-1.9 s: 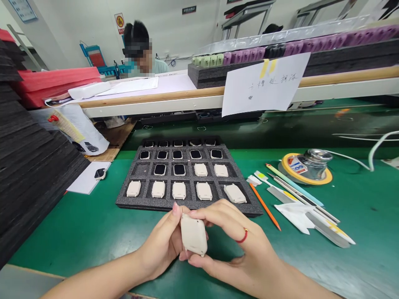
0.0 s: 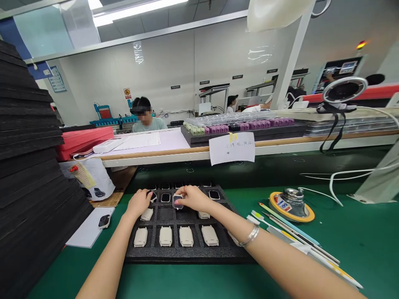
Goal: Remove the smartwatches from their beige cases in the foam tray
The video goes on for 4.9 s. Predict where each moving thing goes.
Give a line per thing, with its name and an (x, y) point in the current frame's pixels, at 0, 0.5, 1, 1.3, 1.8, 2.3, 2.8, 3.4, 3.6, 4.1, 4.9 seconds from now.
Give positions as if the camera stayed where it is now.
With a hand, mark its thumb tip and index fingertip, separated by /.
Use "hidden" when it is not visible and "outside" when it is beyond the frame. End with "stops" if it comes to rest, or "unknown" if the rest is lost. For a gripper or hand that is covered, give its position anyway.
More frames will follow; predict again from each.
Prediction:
beige smartwatch: (178, 201) (167, 194) (214, 222) (231, 259) (224, 281) (235, 272) (235, 271) (237, 275) (230, 275) (228, 277) (225, 271)
beige smartwatch: (165, 198) (181, 208) (209, 228) (218, 256) (216, 287) (226, 280) (229, 281) (228, 284) (220, 283) (218, 284) (216, 281)
beige smartwatch: (152, 197) (151, 194) (167, 203) (200, 259) (204, 264) (217, 271) (218, 273) (218, 275) (211, 274) (210, 275) (208, 272)
beige smartwatch: hidden hidden (168, 215) (194, 259) (197, 263) (209, 274) (208, 274) (208, 274) (202, 272) stops
left hand: (153, 195)/(150, 191) (154, 195)/(152, 192) (176, 200)/(176, 206) (210, 247)/(213, 247) (219, 252)/(222, 262) (209, 247)/(223, 258) outside/(228, 270) outside/(227, 269) outside/(221, 260) outside/(229, 271) outside/(222, 266)
right hand: (175, 201)/(175, 197) (161, 193)/(162, 190) (203, 214)/(202, 219) (218, 265)/(218, 239) outside/(196, 238) (211, 298)/(206, 225) outside/(209, 224) outside/(213, 223) outside/(208, 227) (217, 261)/(194, 251) (215, 262)/(196, 251)

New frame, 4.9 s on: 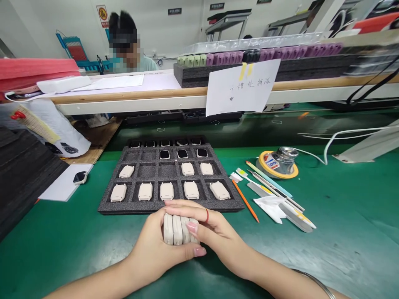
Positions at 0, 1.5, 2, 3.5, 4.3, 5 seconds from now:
beige smartwatch: (195, 233) (206, 233) (210, 235) (200, 240) (202, 240) (186, 222)
beige smartwatch: (186, 231) (196, 232) (199, 234) (189, 241) (192, 241) (174, 225)
beige smartwatch: (177, 230) (187, 232) (189, 232) (179, 242) (183, 244) (166, 226)
beige smartwatch: (168, 228) (177, 232) (178, 231) (168, 242) (174, 250) (158, 227)
left hand: (209, 251)/(193, 220) (205, 271)/(184, 192) (196, 246)/(195, 214) (210, 265)/(195, 219) (197, 256)/(201, 226) (181, 214)/(192, 214)
right hand: (185, 223)/(166, 212) (174, 259)/(182, 181) (179, 253)/(188, 183) (192, 284)/(188, 192) (176, 268)/(172, 193) (184, 239)/(189, 228)

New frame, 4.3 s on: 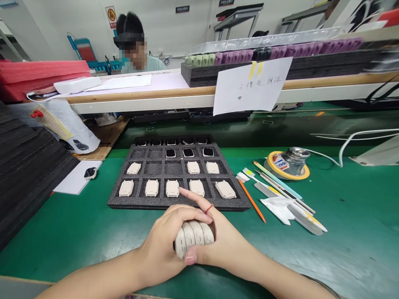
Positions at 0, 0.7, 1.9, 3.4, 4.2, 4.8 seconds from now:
beige smartwatch: (208, 234) (193, 216) (192, 227) (209, 188) (189, 196) (189, 196)
beige smartwatch: (198, 234) (181, 218) (177, 226) (175, 215) (188, 224) (189, 228)
beige smartwatch: (189, 237) (173, 219) (170, 226) (164, 212) (177, 228) (175, 231)
beige smartwatch: (181, 242) (166, 219) (163, 222) (157, 210) (170, 231) (168, 233)
left hand: (203, 249)/(207, 220) (188, 208)/(198, 209) (178, 211)/(197, 208) (182, 201)/(179, 198) (180, 198)/(192, 218) (180, 200)/(199, 216)
right hand: (183, 257)/(179, 189) (190, 232)/(196, 221) (222, 227)/(217, 210) (205, 196)/(205, 179) (192, 229)/(194, 234) (216, 212)/(212, 209)

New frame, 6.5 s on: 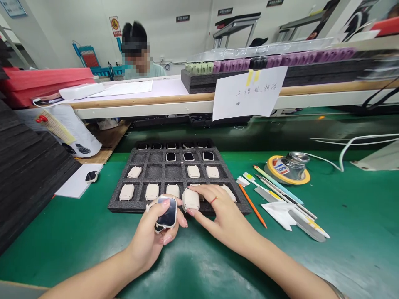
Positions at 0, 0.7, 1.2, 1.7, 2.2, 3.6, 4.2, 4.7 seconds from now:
beige smartwatch: (166, 212) (190, 227) (188, 228) (187, 225) (193, 239) (192, 196) stops
beige smartwatch: (158, 223) (174, 236) (171, 237) (171, 236) (174, 228) (187, 229) stops
left hand: (170, 196)/(180, 203) (181, 202)/(200, 220) (180, 202)/(203, 214) (179, 203)/(200, 213) (191, 216)/(196, 227) (183, 201)/(197, 224) (180, 199)/(203, 215) (181, 201)/(201, 221)
right hand: (194, 206)/(191, 188) (206, 216)/(208, 224) (223, 198)/(222, 193) (209, 249)/(189, 246) (183, 256)/(182, 215) (186, 242)/(192, 240) (224, 194)/(224, 201) (209, 227)/(201, 228)

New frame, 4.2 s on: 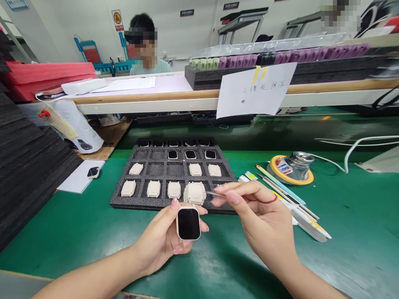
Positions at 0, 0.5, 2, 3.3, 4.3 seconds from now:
beige smartwatch: (195, 193) (195, 193) (195, 193) (179, 158) (149, 164)
beige smartwatch: (188, 224) (190, 227) (211, 192) hidden hidden
left hand: (182, 196)/(205, 212) (183, 198)/(203, 218) (177, 198)/(183, 210) (186, 171)/(186, 158) (157, 174)/(156, 161)
right hand: (227, 192)/(227, 199) (211, 224)/(203, 225) (207, 197)/(207, 183) (232, 175)/(216, 167) (195, 184)/(188, 176)

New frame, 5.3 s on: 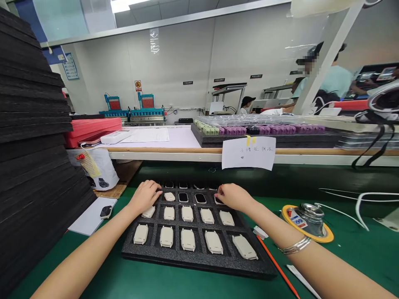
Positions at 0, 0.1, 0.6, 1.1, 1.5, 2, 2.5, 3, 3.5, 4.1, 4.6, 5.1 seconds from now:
beige smartwatch: (219, 199) (218, 199) (207, 194) (203, 197) (202, 193) (205, 195) (213, 249) (225, 284) (234, 285) (237, 294) (233, 297) outside
beige smartwatch: (200, 199) (200, 199) (200, 199) (200, 198) (200, 198) (202, 198) (202, 251) (216, 279) (224, 284) (226, 292) (222, 293) outside
beige smartwatch: (183, 198) (183, 198) (183, 198) (183, 198) (185, 194) (191, 200) (192, 274) (193, 266) (206, 284) (205, 287) (203, 286) outside
beige smartwatch: hidden hidden hidden (156, 181) (183, 190) (191, 194) (197, 267) (205, 274) (214, 280) (216, 287) (213, 288) outside
left hand: (163, 195)/(162, 189) (168, 196)/(166, 191) (158, 185)/(157, 180) (160, 181)/(158, 177) (186, 190)/(183, 186) (201, 199)/(195, 199) (198, 243)/(211, 255) (210, 250)/(216, 257) (212, 259)/(221, 271) outside/(230, 287) outside/(226, 278) outside/(234, 284)
right hand: (211, 194)/(211, 190) (214, 196)/(214, 191) (204, 192)/(204, 189) (199, 196)/(199, 191) (201, 194)/(201, 190) (202, 192)/(201, 188) (209, 238)/(208, 233) outside/(194, 242) outside/(205, 236) outside/(208, 235) outside/(208, 240) (233, 264)/(202, 234)

